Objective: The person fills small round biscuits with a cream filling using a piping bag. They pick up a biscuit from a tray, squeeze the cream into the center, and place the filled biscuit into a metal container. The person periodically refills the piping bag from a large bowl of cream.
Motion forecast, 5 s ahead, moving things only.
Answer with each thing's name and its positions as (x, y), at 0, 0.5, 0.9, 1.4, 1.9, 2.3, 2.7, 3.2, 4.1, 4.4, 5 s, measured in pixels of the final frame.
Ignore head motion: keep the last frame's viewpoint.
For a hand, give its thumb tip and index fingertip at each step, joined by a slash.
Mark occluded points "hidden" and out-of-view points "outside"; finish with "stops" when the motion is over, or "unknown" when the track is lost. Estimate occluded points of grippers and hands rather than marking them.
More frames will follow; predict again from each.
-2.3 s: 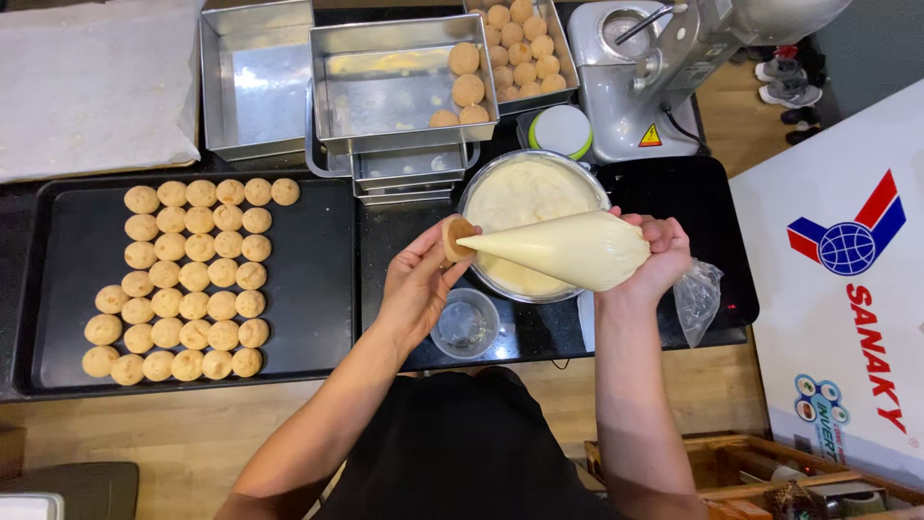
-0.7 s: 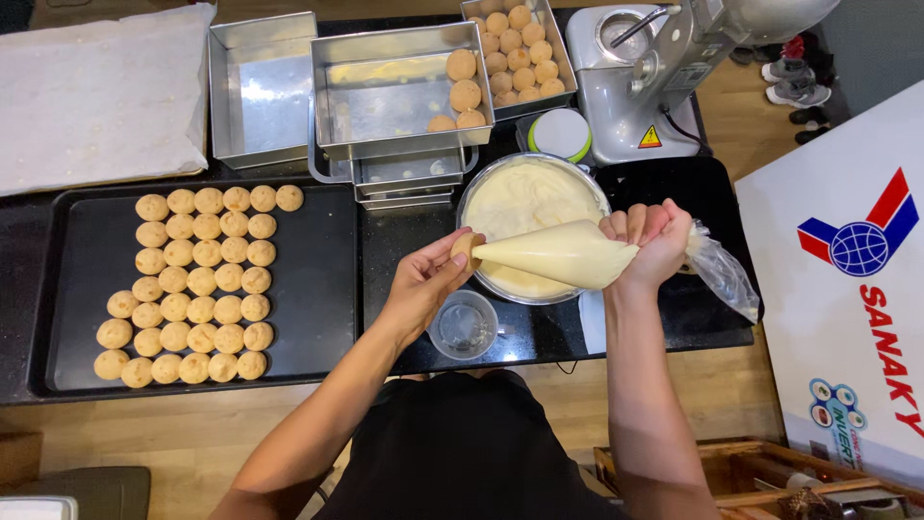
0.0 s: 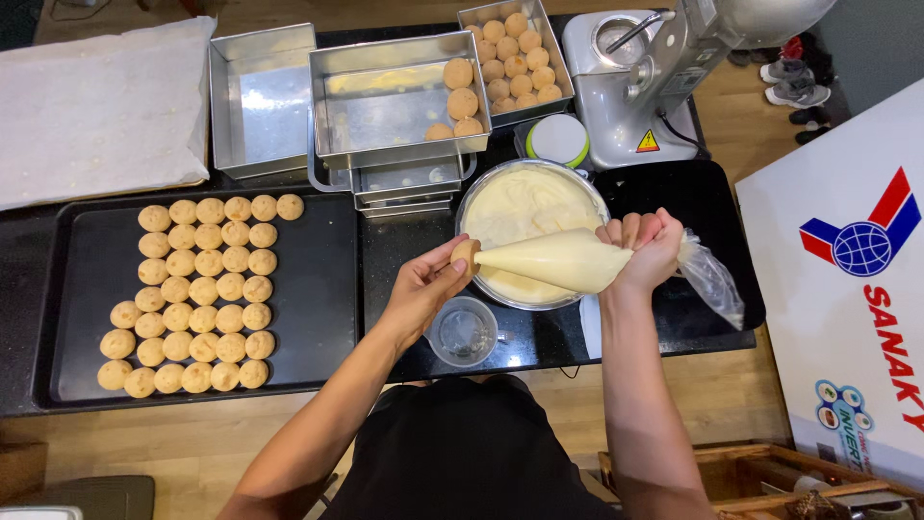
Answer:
cream-filled piping bag: (569, 260) (565, 255) (594, 253) (613, 260) (614, 263) (634, 242) (566, 201) (602, 213) (589, 230) (629, 240) (633, 275)
small round biscuit: (465, 257) (467, 257) (445, 238) (442, 236) (438, 195) (435, 153) (431, 112) stops
left hand: (461, 262)/(467, 236) (465, 260)/(471, 236) (447, 238)/(446, 223) (454, 230)/(450, 216) (440, 93)/(427, 84) (542, 136)/(541, 98) (594, 109)/(621, 140) (638, 175)/(625, 180) (562, 262)/(590, 238) (513, 232)/(508, 203) (300, 200)/(296, 200)
right hand: (664, 209)/(647, 249) (654, 218)/(641, 248) (694, 226)/(677, 257) (713, 234)/(696, 264) (719, 239)/(700, 269) (706, 181)/(689, 198) (566, 176)/(550, 160) (573, 193)/(605, 149) (632, 191)/(595, 196) (717, 218)/(671, 220) (720, 282)/(686, 265)

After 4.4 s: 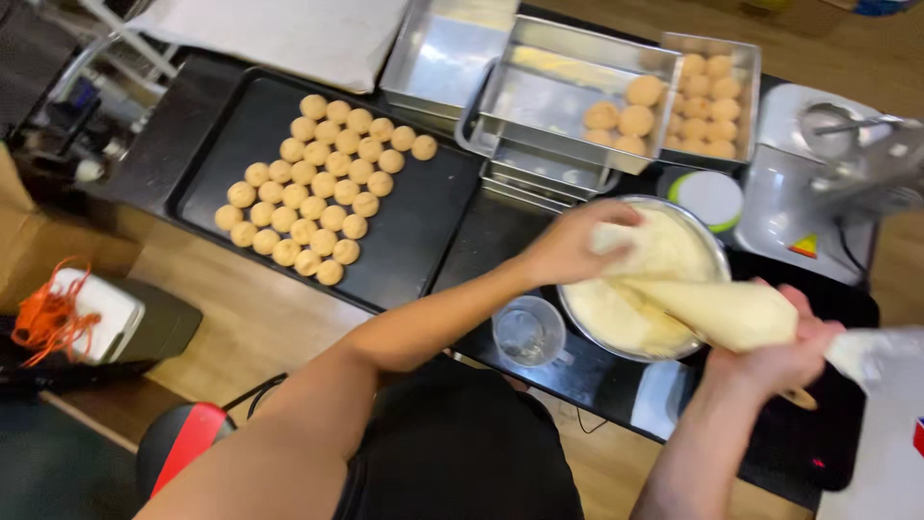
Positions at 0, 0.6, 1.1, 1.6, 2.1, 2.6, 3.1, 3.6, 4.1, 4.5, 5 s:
cream-filled piping bag: (726, 312) (714, 347) (700, 398) (712, 345) (711, 304) (718, 304) (719, 304) (721, 308) (722, 308) (709, 301) (745, 320)
small round biscuit: (423, 147) (421, 147) (419, 147) (581, 233) (613, 232) (614, 242) (618, 245) (617, 249) (614, 249) (606, 251) (594, 231)
left hand: (621, 251)/(629, 223) (420, 133)/(417, 132) (418, 142)/(417, 133) (567, 230)/(581, 213) (596, 234)/(615, 211) (603, 246)/(618, 221) (607, 249)/(622, 225) (610, 254)/(624, 233) (605, 253)/(619, 235) (604, 257)/(613, 229) (583, 218)/(599, 208)
right hand: (837, 333)/(785, 312) (807, 397)/(780, 363) (788, 473)/(742, 445) (817, 414)/(776, 404) (841, 354)/(784, 350) (849, 336)/(796, 342) (853, 336)/(798, 344) (855, 335)/(800, 347) (854, 340)/(797, 349) (831, 341)/(781, 334) (862, 385)/(820, 370)

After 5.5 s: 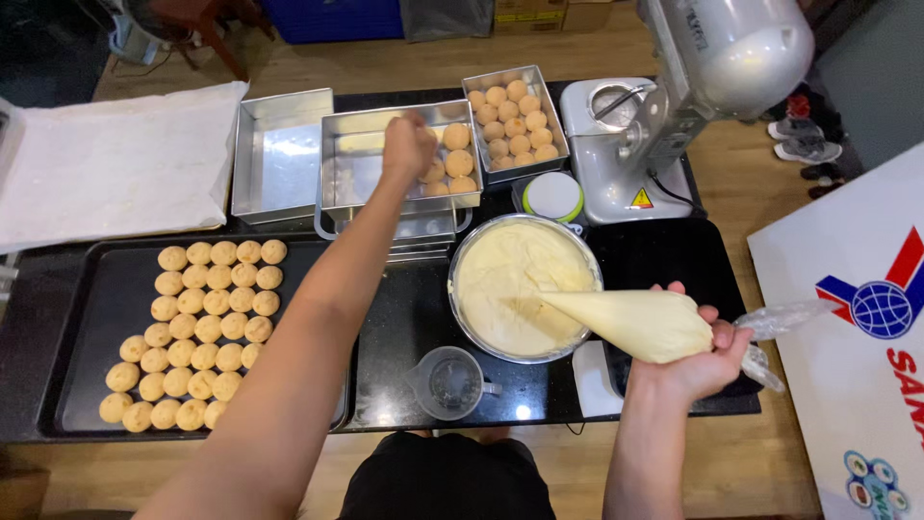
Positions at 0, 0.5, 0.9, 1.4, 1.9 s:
cream-filled piping bag: (641, 322) (608, 300) (548, 299) (508, 299) (493, 289)
small round biscuit: (429, 209) (399, 151) stops
small round biscuit: (269, 276) (269, 276) (256, 281) (274, 296) (382, 297)
left hand: (430, 133)/(419, 122) (274, 237)/(270, 234) (257, 283)/(247, 273) (270, 287)/(268, 283) (367, 304)/(376, 279)
right hand: (752, 335)/(711, 343) (690, 292)/(664, 298) (620, 277)/(595, 299) (565, 271)/(553, 269) (594, 266)/(557, 284)

